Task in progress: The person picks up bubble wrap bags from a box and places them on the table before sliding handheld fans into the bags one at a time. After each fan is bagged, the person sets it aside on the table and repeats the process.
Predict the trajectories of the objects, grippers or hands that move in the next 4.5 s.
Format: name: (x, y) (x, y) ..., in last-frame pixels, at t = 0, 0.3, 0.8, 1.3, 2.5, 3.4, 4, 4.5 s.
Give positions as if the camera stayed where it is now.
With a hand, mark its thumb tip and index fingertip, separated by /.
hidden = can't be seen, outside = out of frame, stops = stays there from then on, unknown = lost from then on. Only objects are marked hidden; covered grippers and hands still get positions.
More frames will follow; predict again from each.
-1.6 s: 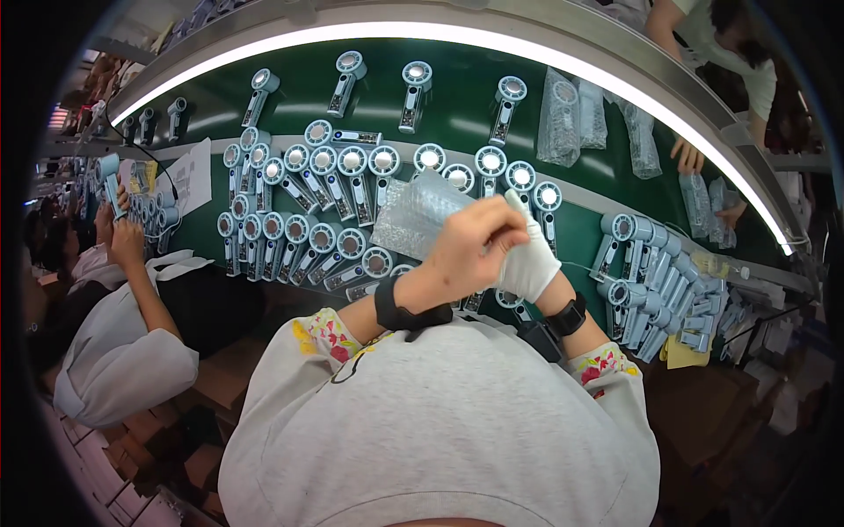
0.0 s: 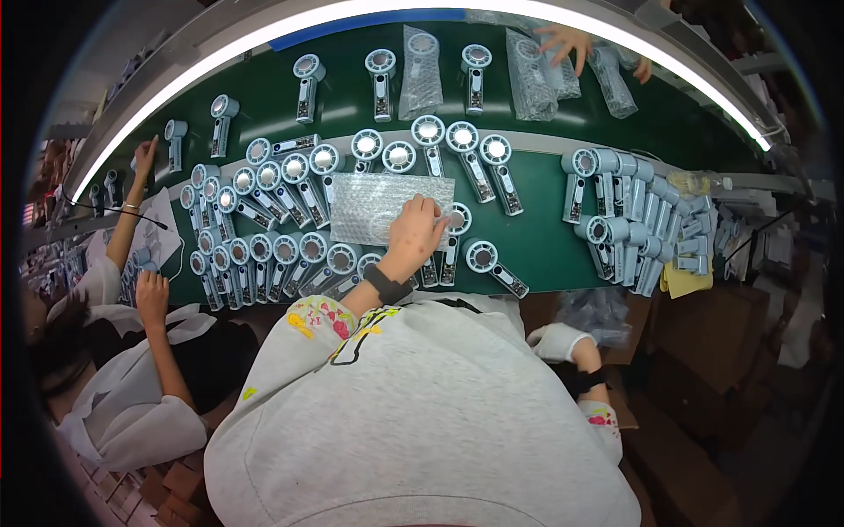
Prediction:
bubble wrap bag: (388, 209) (385, 202) (375, 209) (357, 213) (399, 70) (462, 65) stops
light blue handheld fan: (475, 75) (475, 75) (519, 97) (430, 215) (402, 65) (463, 59) stops
light blue handheld fan: (493, 266) (493, 266) (493, 266) (493, 266) (493, 266) (537, 248) (496, 193) (496, 193)
light blue handheld fan: (381, 82) (381, 82) (381, 82) (381, 82) (381, 82) (381, 82) (381, 82) (514, 84)
left hand: (450, 224)/(433, 211) (447, 218)/(431, 211) (423, 206)/(416, 208) (398, 195)/(400, 194) (365, 215)/(366, 204) (472, 186)/(485, 186) (390, 209)/(401, 196) (430, 95)/(414, 79)
right hand: (524, 349)/(527, 346) (500, 113)/(515, 113) (530, 130)/(514, 129) (464, 231)/(468, 224) (423, 80)/(434, 74) (516, 270)/(531, 271) (500, 204)/(508, 192) (506, 114)/(512, 118)

